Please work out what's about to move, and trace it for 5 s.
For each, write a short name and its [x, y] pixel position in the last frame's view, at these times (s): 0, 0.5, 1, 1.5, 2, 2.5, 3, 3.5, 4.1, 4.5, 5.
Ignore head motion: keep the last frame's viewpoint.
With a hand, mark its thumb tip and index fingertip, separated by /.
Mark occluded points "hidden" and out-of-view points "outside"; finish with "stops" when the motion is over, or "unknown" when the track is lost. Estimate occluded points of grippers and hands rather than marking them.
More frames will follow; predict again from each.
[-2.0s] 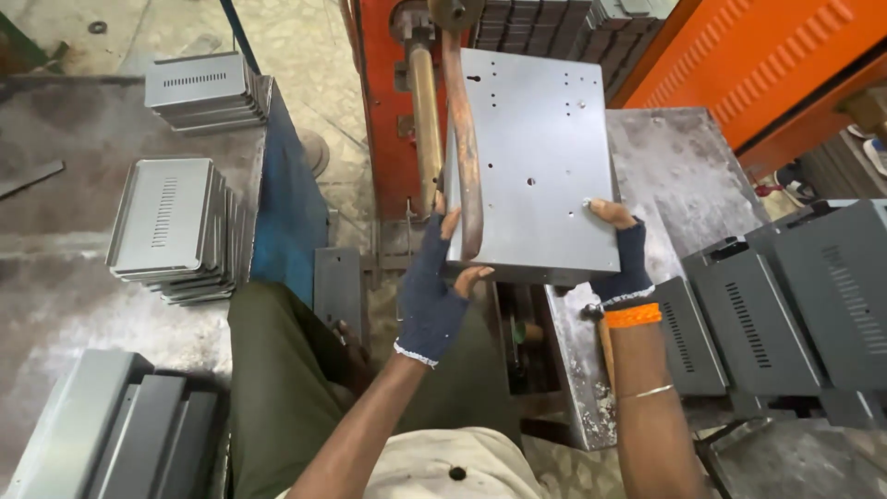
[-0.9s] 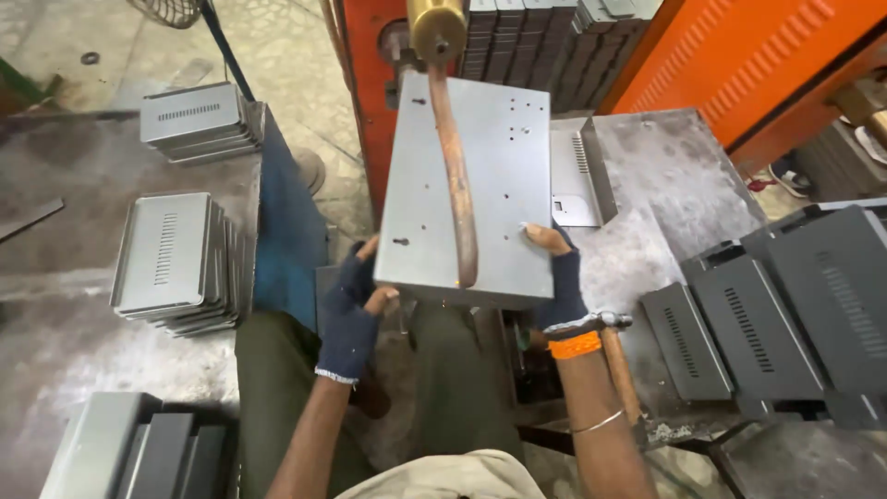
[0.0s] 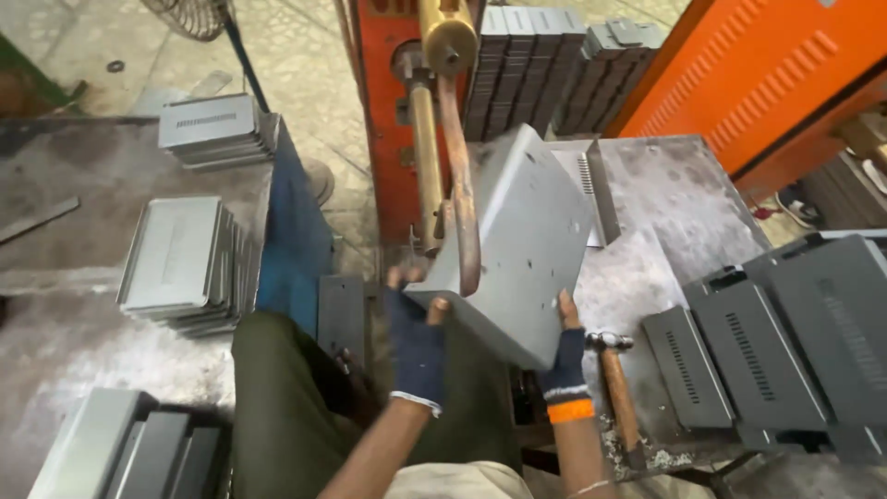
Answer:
grey sheet-metal housing: [516, 247] [480, 282] [535, 258] [540, 253] [539, 247] [526, 249] [469, 350] [518, 338] [511, 321] [485, 333] [368, 323]
wooden-handled ball-peen hammer: [618, 391] [618, 391] [618, 391] [618, 391] [618, 391] [618, 391] hidden hidden [528, 470] [558, 410] [594, 335]
left hand: [443, 296]/[395, 269] [452, 261]/[425, 221] [450, 297]/[428, 232] [452, 305]/[430, 243] [445, 290]/[429, 229] [399, 262]/[424, 227] [313, 299]/[355, 268] [422, 325]/[426, 341] [423, 327]/[435, 344] [417, 320]/[426, 360] [418, 289]/[405, 313]
right hand: [541, 304]/[536, 288] [482, 233]/[495, 256] [494, 235]/[508, 236] [491, 237]/[503, 235] [500, 231]/[505, 234] [485, 237]/[495, 238] [503, 293]/[513, 331] [578, 360]/[625, 354] [541, 465]/[537, 438] [550, 407]/[580, 385] [568, 323]/[590, 302]

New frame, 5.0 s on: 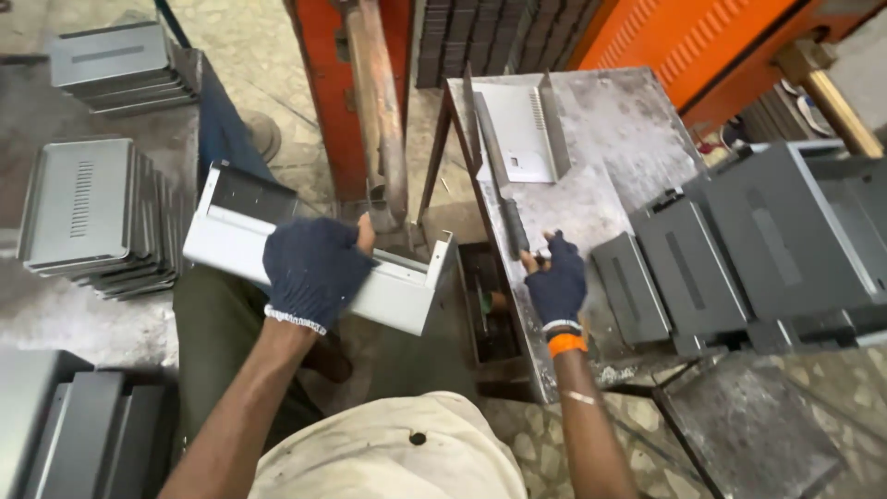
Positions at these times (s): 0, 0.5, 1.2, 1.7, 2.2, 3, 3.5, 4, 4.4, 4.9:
grey sheet-metal housing: [316, 261] [282, 170] [281, 159] [290, 170] [308, 149] [361, 290] outside [871, 212] hidden hidden
grey sheet-metal housing: [25, 420] [25, 420] [25, 420] [25, 420] [25, 420] [25, 420] [25, 420] [25, 420] [25, 420] outside
wooden-handled ball-peen hammer: [552, 270] [559, 294] stops
left hand: [367, 222]/[356, 250] [347, 158]/[335, 169] [342, 157]/[335, 162] [347, 165]/[337, 167] [368, 143]/[359, 142] [433, 254]/[403, 291] [642, 444]/[671, 418] [578, 378]/[587, 363] [213, 322]/[160, 326] [22, 447]/outside
right hand: [525, 258]/[547, 236] [399, 233]/[418, 161] [391, 223]/[405, 167] [396, 226]/[411, 172] [495, 165]/[429, 160] [513, 215]/[477, 246] outside outside [425, 297]/[431, 291] [289, 368]/[288, 355]

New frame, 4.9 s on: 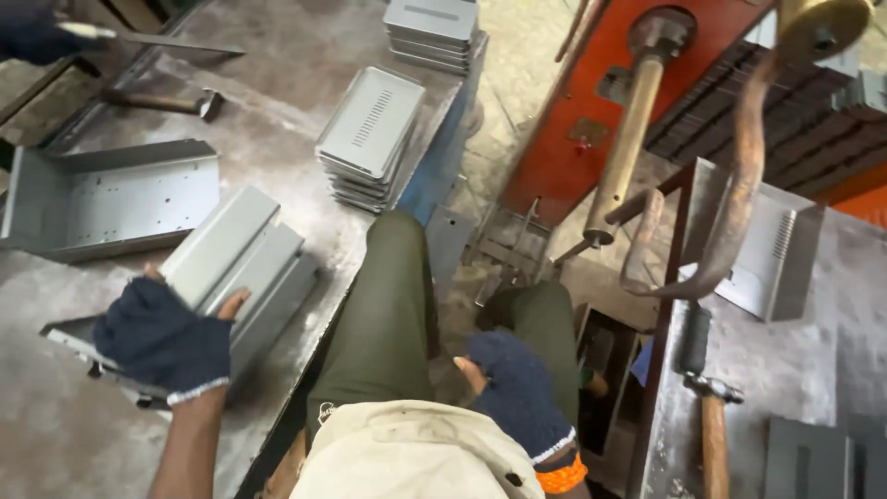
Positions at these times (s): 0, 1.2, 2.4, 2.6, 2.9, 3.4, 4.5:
grey sheet-metal housing: [194, 277] [528, 242] [801, 337] [752, 326] [746, 336] [725, 325] [798, 269]
grey vented end panel: [370, 119] [377, 119] [516, 247] [524, 250] [557, 296] [573, 275] [632, 237]
left hand: [257, 289]/[152, 275] [414, 137]/[395, 119] [519, 238]/[565, 253] [541, 279]/[552, 265] [550, 286]/[558, 308] [580, 271]/[583, 295] [639, 332]/[625, 204]
right hand: [462, 362]/[467, 351] [505, 292]/[559, 282] [787, 381]/[769, 361] [700, 361]/[691, 349] [660, 390]/[644, 362] [640, 373]/[630, 348] [715, 315]/[710, 298]

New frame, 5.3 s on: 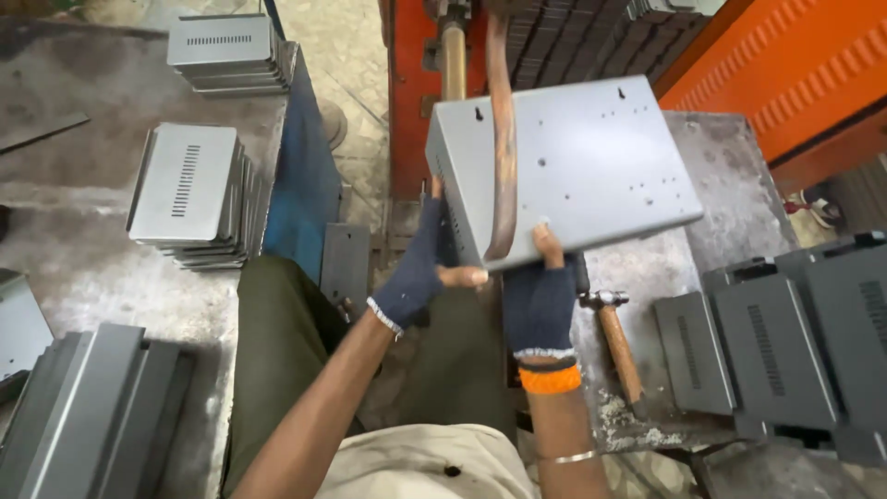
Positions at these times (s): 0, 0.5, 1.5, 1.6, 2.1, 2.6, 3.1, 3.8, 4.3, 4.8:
grey sheet-metal housing: [565, 169] [546, 213] [561, 176] [559, 175] [549, 174] [561, 193] [566, 183] [561, 194] [556, 167] [541, 169]
grey vented end panel: [450, 194] [483, 300] [513, 286] [516, 285] [524, 283] [519, 295] [519, 290] [518, 301] [551, 280] [526, 281]
left hand: [455, 242]/[417, 174] [418, 223]/[438, 187] [447, 223]/[472, 220] [444, 221]/[470, 223] [452, 229]/[471, 218] [456, 218]/[479, 221] [453, 230]/[476, 214] [453, 230]/[475, 239] [508, 270]/[477, 214] [488, 267]/[440, 203]
right hand: [531, 235]/[519, 218] [592, 275]/[586, 256] [605, 245]/[597, 235] [603, 246]/[596, 236] [607, 217]/[597, 214] [614, 248]/[597, 244] [628, 248]/[606, 232] [611, 259]/[600, 245] [623, 202]/[611, 206] [611, 219]/[597, 216]

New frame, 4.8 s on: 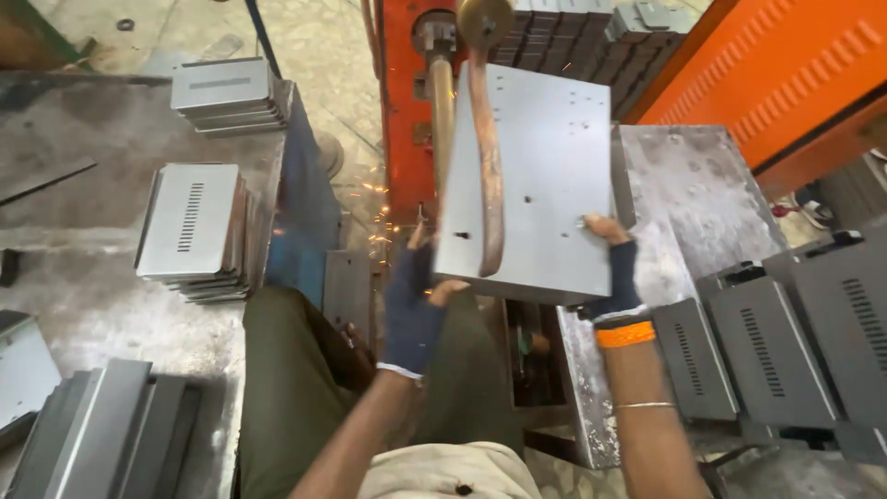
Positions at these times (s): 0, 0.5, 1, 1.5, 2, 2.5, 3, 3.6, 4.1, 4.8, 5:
grey sheet-metal housing: [527, 183] [500, 181] [456, 182] [503, 228] [470, 275] [473, 281] [461, 292] [467, 234] [459, 257] [472, 239] [487, 274]
grey vented end panel: [520, 292] [488, 294] [430, 289] [438, 286] [433, 321] [432, 325] [426, 334] [413, 276] [416, 289] [425, 294] [437, 296]
wooden-handled ball-peen hammer: [635, 374] [635, 374] [635, 374] [635, 374] [615, 353] [537, 403] [555, 442] [586, 417] [570, 407] [605, 361] [607, 365]
left hand: [479, 281]/[429, 222] [431, 284]/[403, 231] [378, 268]/[364, 228] [457, 271]/[430, 232] [463, 285]/[415, 256] [448, 281]/[421, 274] [430, 287]/[412, 309] [374, 232]/[410, 249] [364, 281]/[403, 264] [407, 269]/[405, 270] [424, 241]/[396, 229]
right hand: [600, 227]/[587, 225] [562, 234]/[550, 223] [528, 224]/[510, 216] [492, 290]/[500, 254] [586, 341]/[620, 330] [524, 367]/[521, 351] [527, 344]/[523, 358] [552, 380]/[573, 341] [547, 384]/[563, 345] [597, 365]/[606, 329] [597, 306]/[610, 281]

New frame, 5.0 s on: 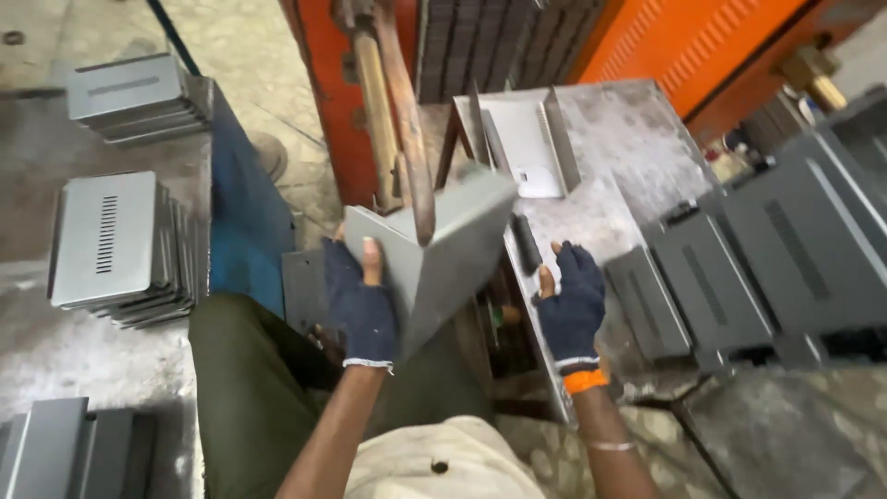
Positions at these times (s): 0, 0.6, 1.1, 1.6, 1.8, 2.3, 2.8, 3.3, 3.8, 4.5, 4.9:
grey sheet-metal housing: [432, 249] [508, 218] [510, 215] [511, 220] [512, 224] [505, 204] [506, 213] [402, 337] [317, 266] [284, 206] [291, 205]
grey vented end panel: [385, 277] [405, 244] [402, 246] [405, 253] [405, 254] [401, 229] [399, 242] [378, 333] [431, 298] [432, 249] [435, 248]
left hand: [363, 222]/[336, 215] [391, 213]/[360, 180] [418, 251]/[391, 191] [417, 261]/[398, 200] [418, 263]/[400, 204] [418, 225]/[400, 169] [361, 190]/[415, 186] [298, 301]/[329, 288] [386, 234]/[359, 278] [370, 210]/[358, 215] [375, 213]/[362, 215]
right hand: [546, 270]/[556, 245] [502, 213]/[507, 195] [467, 208]/[473, 202] [465, 207]/[485, 219] [468, 206]/[490, 227] [462, 178]/[487, 204] [461, 187]/[481, 205] [471, 269]/[475, 322] [469, 277]/[483, 233] [423, 257]/[435, 190] [421, 257]/[432, 190]

